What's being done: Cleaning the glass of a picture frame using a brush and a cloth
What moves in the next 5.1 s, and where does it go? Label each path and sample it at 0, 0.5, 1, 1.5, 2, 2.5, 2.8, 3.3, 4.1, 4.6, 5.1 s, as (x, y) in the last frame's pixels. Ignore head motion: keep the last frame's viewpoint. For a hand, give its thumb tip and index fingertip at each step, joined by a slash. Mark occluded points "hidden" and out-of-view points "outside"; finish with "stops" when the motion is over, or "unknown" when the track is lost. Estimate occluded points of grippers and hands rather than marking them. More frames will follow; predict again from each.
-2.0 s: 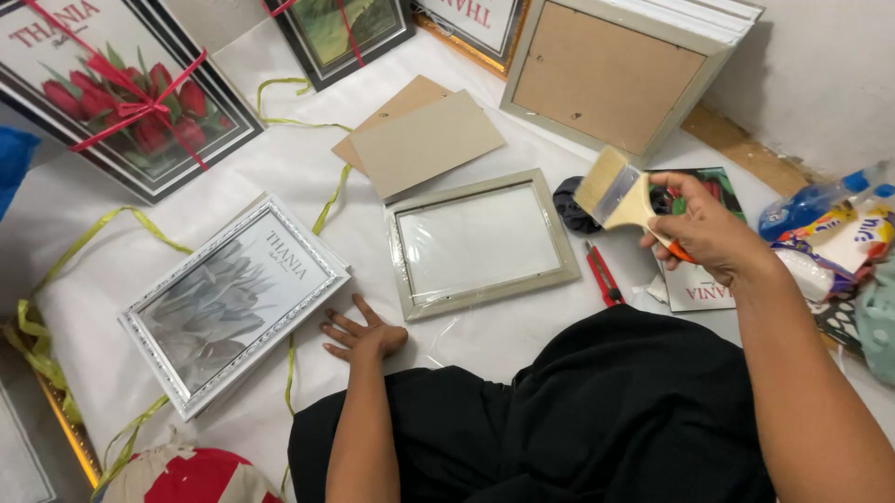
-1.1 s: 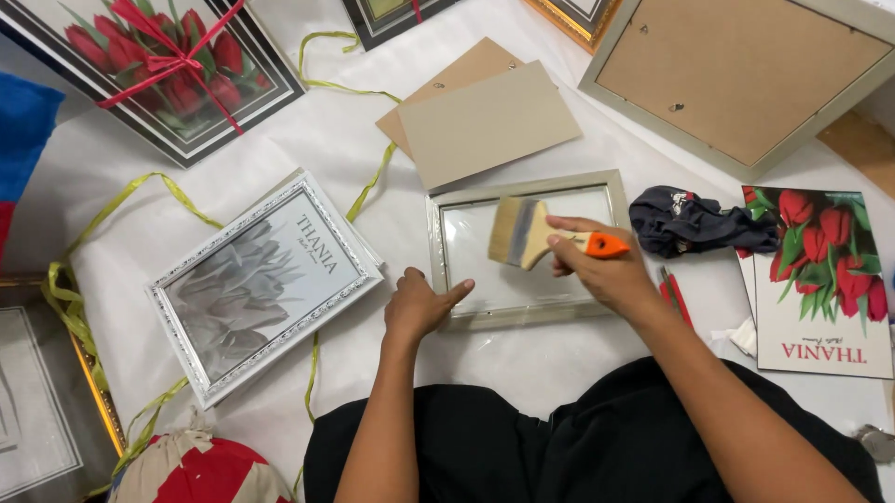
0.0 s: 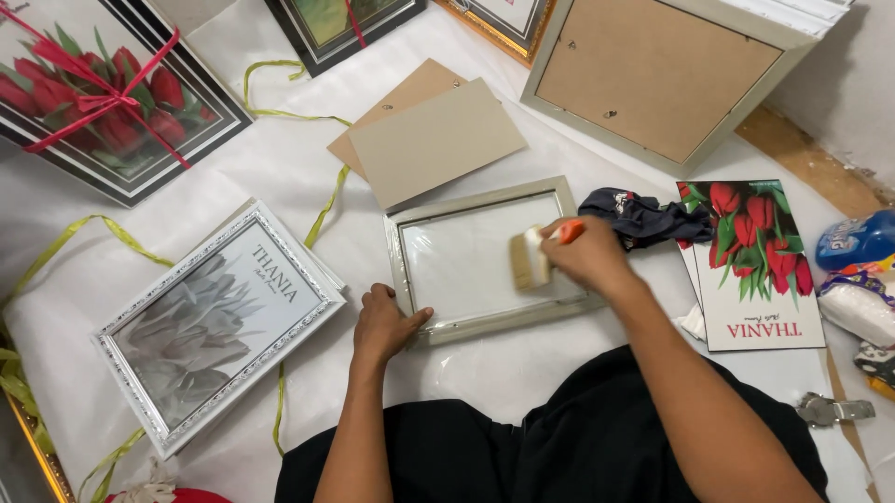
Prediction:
paintbrush with orange-tipped handle: (541, 250) (478, 273) (531, 244) (526, 242) (519, 253) (525, 243) (501, 260) (459, 237) (482, 256) (529, 272) (583, 233)
left hand: (431, 311)/(392, 297) (421, 301)/(391, 297) (414, 293)/(391, 297) (396, 305)/(380, 308) (398, 357)/(345, 313) (403, 353)/(346, 310) (405, 355)/(347, 313) (409, 349)/(348, 310) stops
right hand: (545, 250)/(543, 238) (487, 283)/(478, 262) (538, 242)/(536, 226) (524, 250)/(528, 225) (520, 255)/(520, 233) (525, 244)/(526, 222) (496, 260)/(499, 236) (459, 236)/(461, 216) (479, 262)/(480, 234) (529, 281)/(526, 260) (573, 240)/(589, 226)

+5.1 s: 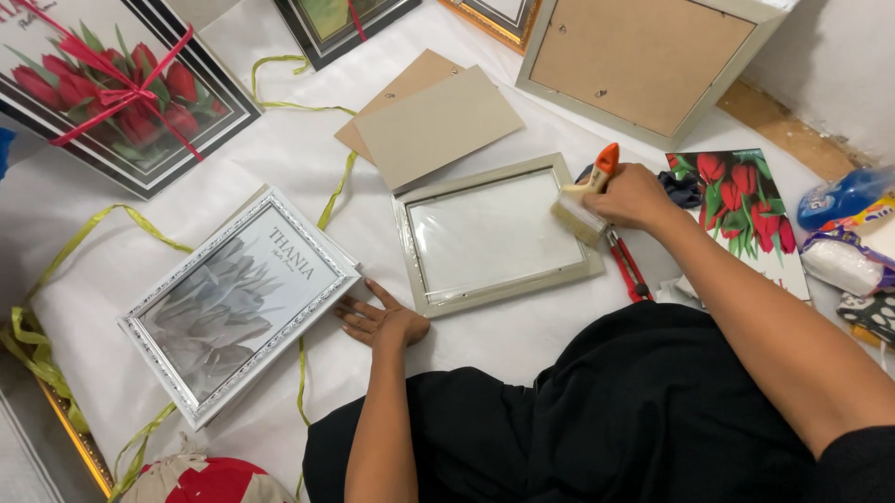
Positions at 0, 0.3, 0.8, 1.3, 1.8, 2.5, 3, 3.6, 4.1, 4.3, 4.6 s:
paintbrush with orange-tipped handle: (587, 198) (570, 209) (495, 198) (424, 220) (485, 201) (508, 198) (451, 242) (547, 216) (525, 227) (577, 198) (480, 245)
right hand: (578, 205)/(592, 193) (563, 206)/(575, 203) (510, 201)/(498, 193) (427, 232)/(419, 209) (484, 201)/(479, 184) (511, 196)/(504, 176) (449, 250)/(443, 227) (539, 225)/(538, 200) (527, 226)/(524, 211) (569, 201)/(567, 188) (478, 249)/(471, 226)

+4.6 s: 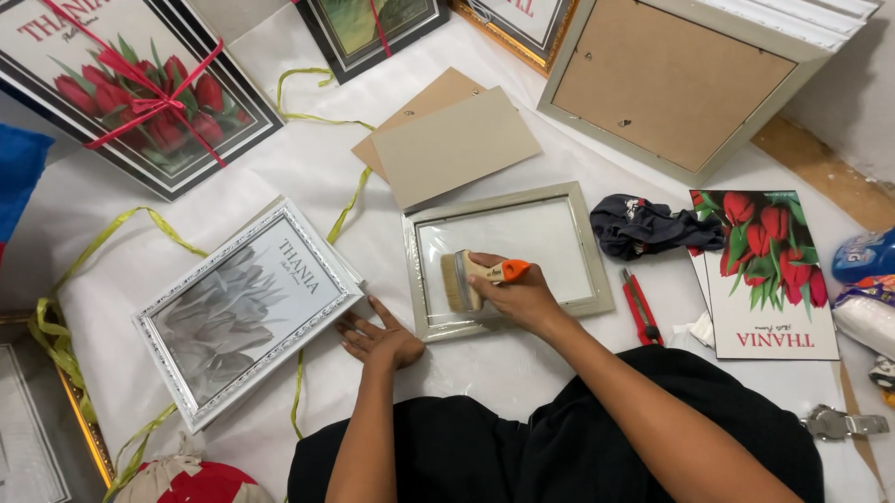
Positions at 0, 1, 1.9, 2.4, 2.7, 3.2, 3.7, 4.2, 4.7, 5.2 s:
paintbrush with orange-tipped handle: (475, 278) (591, 219) (592, 207) (533, 227) (558, 219) (491, 280) (561, 233) (571, 223) (481, 238) (582, 231)
right hand: (472, 283)/(468, 257) (588, 213)/(594, 199) (611, 198)/(616, 206) (556, 219)/(554, 213) (574, 218)/(572, 211) (509, 266)/(508, 258) (579, 228)/(580, 221) (594, 215)/(597, 218) (500, 237)/(503, 227) (583, 232)/(581, 242)

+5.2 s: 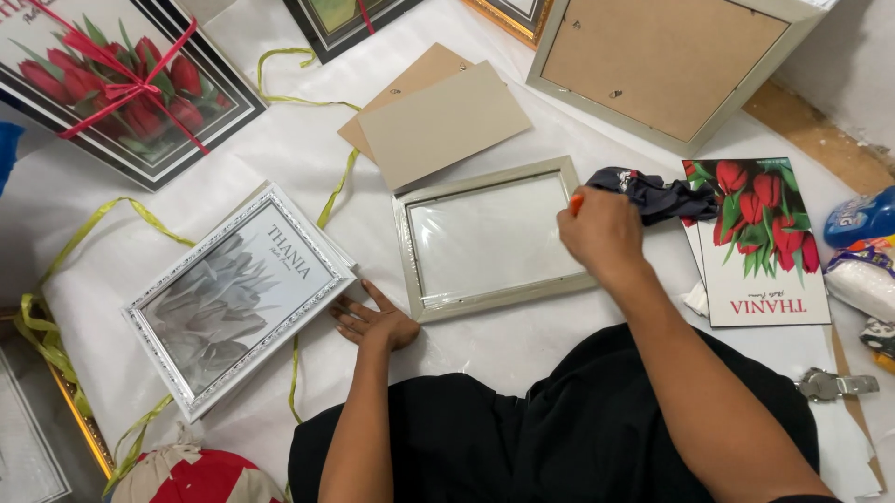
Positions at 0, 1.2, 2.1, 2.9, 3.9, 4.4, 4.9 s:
paintbrush with orange-tipped handle: (575, 207) (459, 262) (582, 237) (447, 221) (679, 259) (696, 283) (696, 283)
dark grey cloth: (654, 196) (654, 196) (654, 196) (654, 196) (654, 196) (679, 198) (710, 198)
right hand: (576, 208)/(575, 218) (475, 252)/(469, 238) (587, 216)/(589, 227) (469, 229)/(460, 215) (610, 241)/(621, 227) (614, 233)/(638, 219) (604, 236)/(628, 203)

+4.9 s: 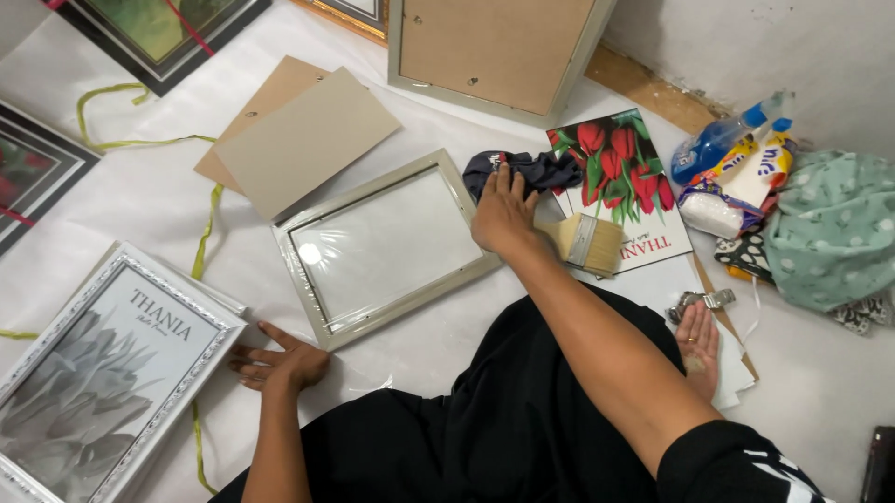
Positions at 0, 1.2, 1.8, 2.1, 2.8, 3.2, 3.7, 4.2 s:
dark grey cloth: (517, 173) (500, 183) (402, 250) (391, 255) (336, 267) (319, 266) (305, 259) (299, 277)
left hand: (334, 349)/(258, 324) (338, 353)/(254, 324) (339, 354)/(254, 327) (334, 355)/(256, 326) (341, 256)/(340, 254) (342, 263)/(346, 248) (346, 257)/(358, 262) (322, 256)/(328, 276)
right hand: (481, 215)/(496, 179) (474, 200)/(477, 159) (408, 263)/(405, 218) (427, 243)/(399, 222) (409, 242)/(404, 225) (408, 225)/(389, 223) (377, 277)/(374, 243) (395, 260)/(378, 250)

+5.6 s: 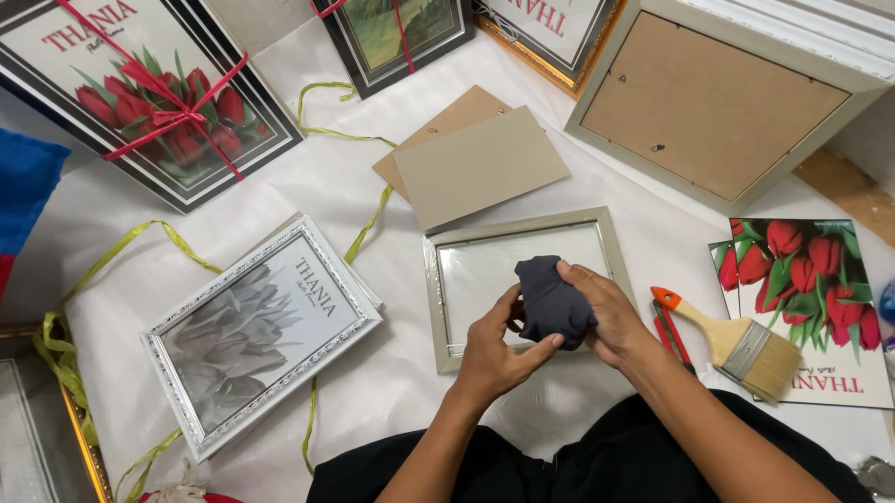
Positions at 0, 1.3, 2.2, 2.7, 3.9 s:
dark grey cloth: (554, 303) (523, 319) (575, 270) (504, 319) (470, 254)
left hand: (559, 338)/(527, 284) (497, 285)/(509, 290) (464, 352)/(400, 322) (463, 368)/(396, 323) (467, 369)/(399, 323)
right hand: (562, 262)/(552, 278) (546, 284)/(532, 287) (563, 289)/(572, 272) (501, 345)/(489, 330) (463, 275)/(451, 265)

